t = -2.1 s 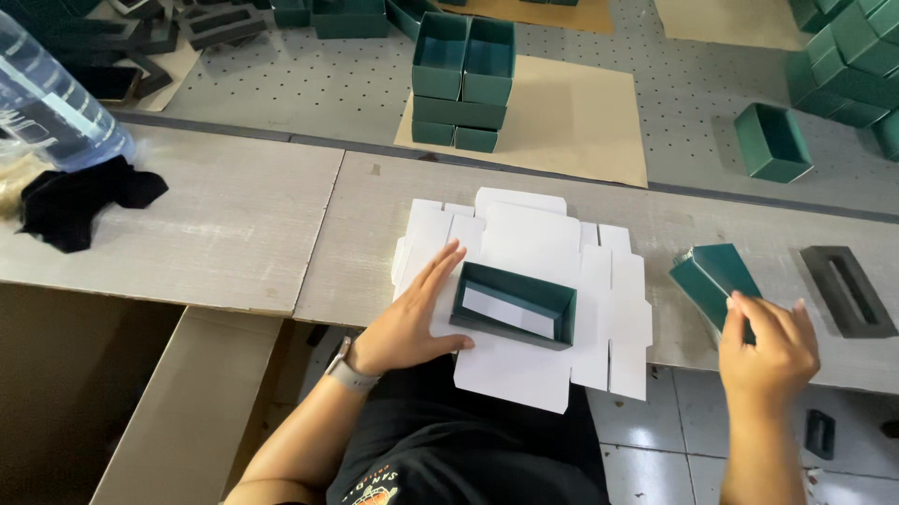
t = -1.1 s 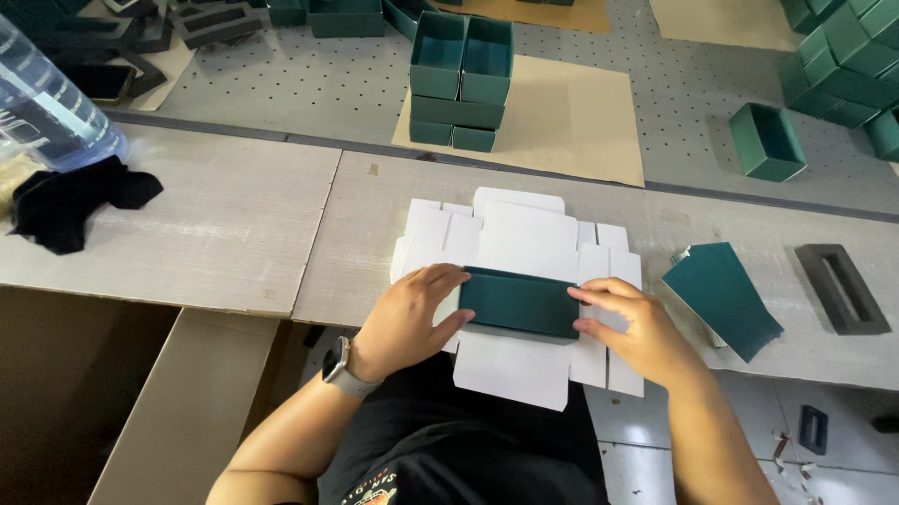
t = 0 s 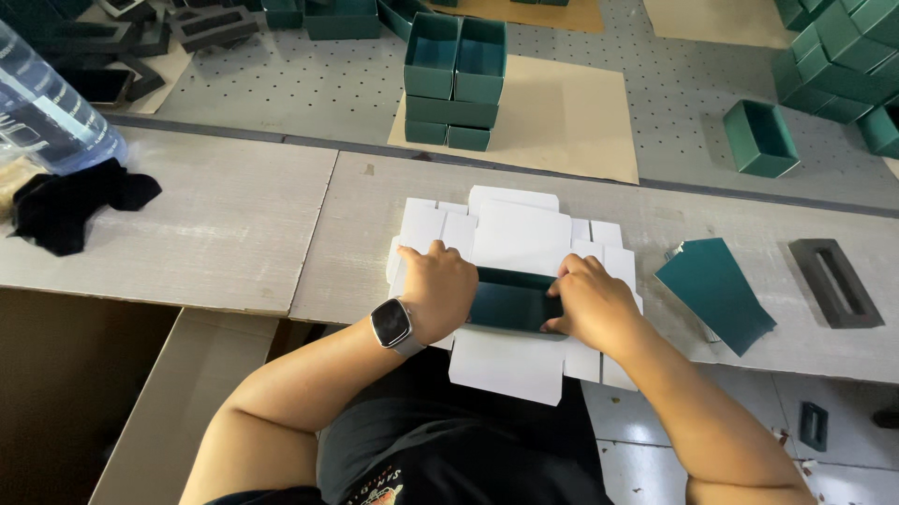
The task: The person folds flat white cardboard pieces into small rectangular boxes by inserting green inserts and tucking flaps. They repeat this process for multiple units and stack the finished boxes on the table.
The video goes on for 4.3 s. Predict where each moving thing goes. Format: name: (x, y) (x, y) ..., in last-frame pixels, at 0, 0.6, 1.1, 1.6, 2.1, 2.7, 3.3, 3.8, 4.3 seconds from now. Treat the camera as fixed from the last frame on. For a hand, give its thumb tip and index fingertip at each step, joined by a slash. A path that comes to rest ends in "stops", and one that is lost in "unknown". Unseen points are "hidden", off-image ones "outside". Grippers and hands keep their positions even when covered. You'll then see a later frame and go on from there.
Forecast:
green rectangular cardboard box: (511, 302) (507, 297) (496, 29) (465, 3) (464, 20) stops
white and green foldable box blank: (515, 258) (515, 258) (515, 258) (515, 258) (515, 258) (513, 281) (520, 285) (519, 275) (516, 284)
left hand: (458, 313)/(446, 285) (417, 289)/(414, 262) (337, 287)/(336, 299) (336, 288)/(337, 300) (340, 279)/(338, 295) (480, 378)/(470, 305) (477, 377)/(469, 303) (481, 293)/(459, 257) (487, 308)/(462, 314)
right hand: (553, 331)/(555, 303) (543, 355)/(537, 315) (535, 55)/(539, 48) (493, 15)/(492, 10) (481, 97)/(479, 70) (556, 381)/(550, 346) (562, 335)/(549, 317) (544, 296)/(574, 271) (547, 314)/(567, 328)

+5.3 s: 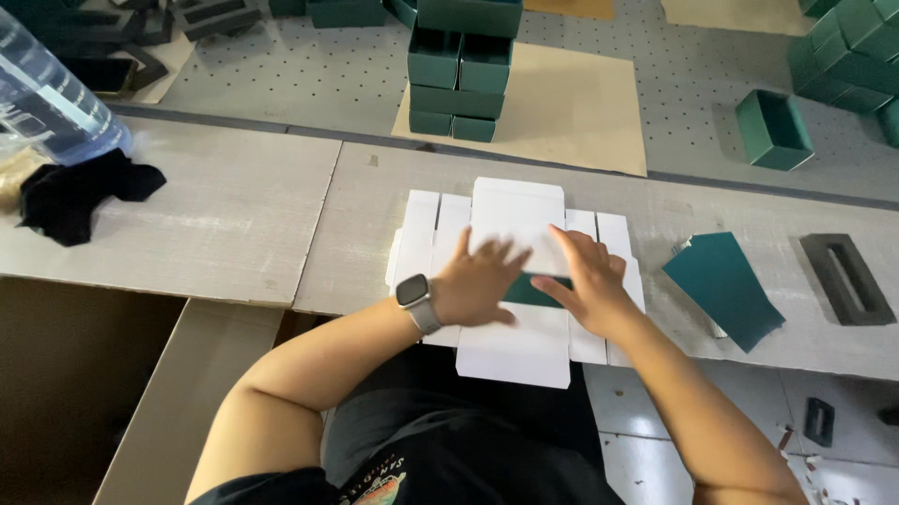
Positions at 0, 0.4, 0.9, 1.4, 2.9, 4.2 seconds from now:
white and green foldable box blank: (517, 267) (566, 295) (528, 291) (525, 271) (511, 266) (521, 266)
left hand: (515, 327)/(528, 253) (501, 263)/(511, 283) (434, 365)/(485, 298) (449, 312)/(467, 286) (505, 373)/(488, 331) (449, 385)/(464, 349)
right hand: (536, 281)/(553, 228) (705, 296)/(738, 233) (600, 320)/(586, 306) (563, 378)/(565, 326) (516, 358)/(526, 327) (470, 324)/(448, 280)

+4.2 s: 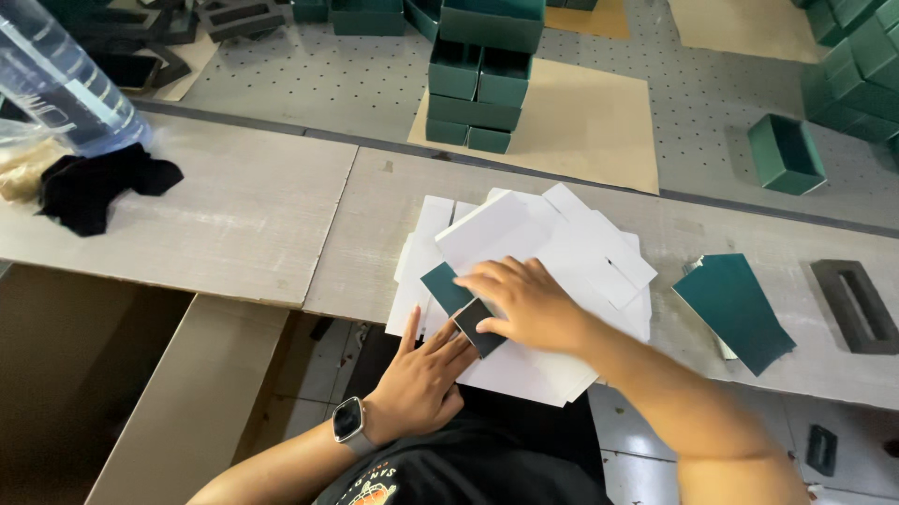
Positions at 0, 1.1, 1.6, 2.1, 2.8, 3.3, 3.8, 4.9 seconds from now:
white and green foldable box blank: (534, 274) (542, 290) (531, 270) (526, 298) (530, 284) (532, 286) (528, 286) (549, 285)
left hand: (456, 390)/(474, 355) (467, 362)/(525, 324) (423, 255)/(435, 263) (456, 322)/(486, 316) (491, 305)/(470, 296) (505, 287)/(477, 304) (511, 368)/(507, 319) (514, 306)/(536, 284)
right hand: (479, 329)/(459, 284) (635, 315)/(596, 281) (641, 327)/(613, 289) (588, 375)/(570, 326) (568, 312)/(590, 327) (593, 296)/(574, 319) (540, 359)/(549, 325) (714, 310)/(703, 255)

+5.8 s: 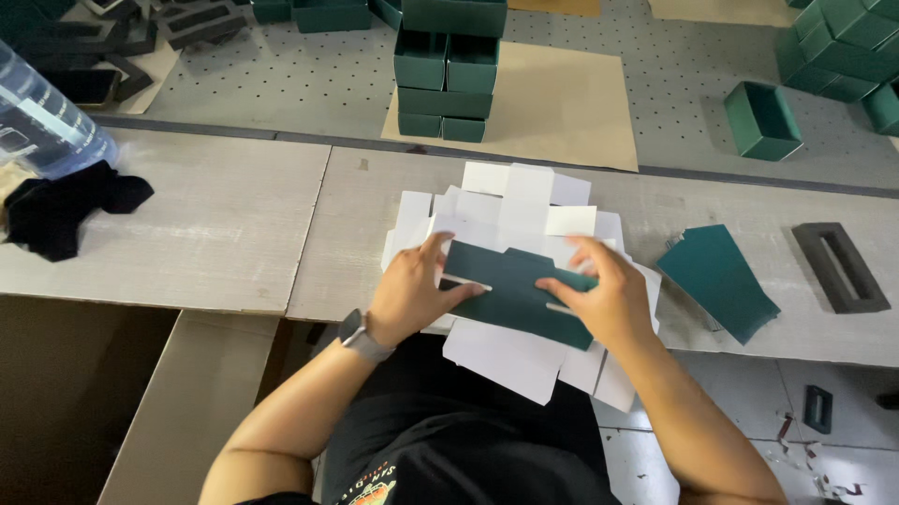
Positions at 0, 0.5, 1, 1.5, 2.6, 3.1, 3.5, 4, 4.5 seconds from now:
white and green foldable box blank: (517, 257) (502, 244) (498, 255) (493, 243) (476, 235) (480, 233) (479, 233) (486, 238) (541, 226)
left hand: (483, 295)/(451, 237) (494, 303)/(499, 263) (516, 359)/(499, 324) (500, 295)/(497, 285) (478, 366)/(478, 321) (477, 367)/(472, 319) (479, 367)/(474, 319) (480, 368)/(475, 322) (436, 310)/(437, 283)
right hand: (541, 282)/(568, 243) (550, 305)/(558, 271) (522, 347)/(532, 323) (520, 294)/(532, 267) (441, 283)/(388, 282) (446, 283)/(446, 298) (512, 282)/(462, 301) (491, 154)/(502, 139) (671, 179)/(692, 163)

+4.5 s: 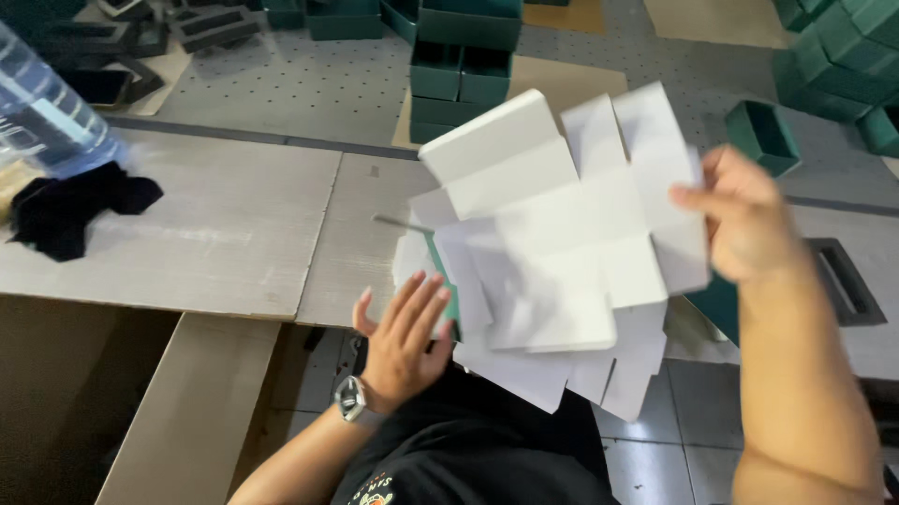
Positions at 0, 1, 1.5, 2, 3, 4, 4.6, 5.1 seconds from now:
white and green foldable box blank: (551, 236) (528, 302) (527, 308) (523, 308) (525, 290) (524, 283) (525, 296) (527, 294)
left hand: (447, 317)/(450, 291) (433, 343)/(453, 321) (489, 319)/(487, 322) (481, 323)/(491, 317) (476, 335)/(491, 316) (491, 317)/(493, 313) (508, 338)/(506, 344) (507, 338)/(502, 344)
right hand: (681, 192)/(701, 177) (627, 348)/(602, 336) (566, 326)/(558, 323) (568, 330)/(559, 334) (581, 340)/(558, 328) (568, 326)/(566, 326) (529, 361)/(541, 353) (533, 368)/(531, 344)

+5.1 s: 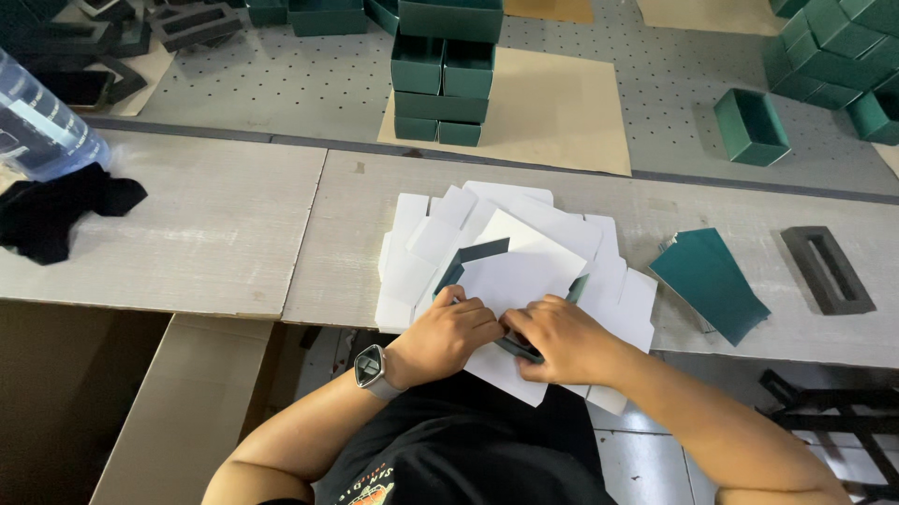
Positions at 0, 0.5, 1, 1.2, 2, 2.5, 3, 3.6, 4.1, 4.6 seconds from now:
white and green foldable box blank: (514, 288) (517, 289) (505, 278) (517, 294) (524, 309) (517, 285) (513, 292) stops
left hand: (494, 331)/(489, 337) (461, 302)/(471, 300) (495, 322)/(467, 301) (499, 332)/(473, 310) (459, 300)/(463, 294) (465, 305)/(456, 265) (466, 314)/(433, 237) (473, 321)/(458, 266) (476, 317)/(481, 309) (467, 319)/(478, 318)
right hand: (521, 361)/(519, 337) (555, 328)/(557, 322) (526, 336)/(506, 317) (529, 329)/(504, 314) (565, 311)/(566, 304) (575, 312)/(571, 308) (565, 321)/(558, 314) (563, 316)/(577, 328) (561, 316)/(561, 309) (543, 322)/(547, 323)

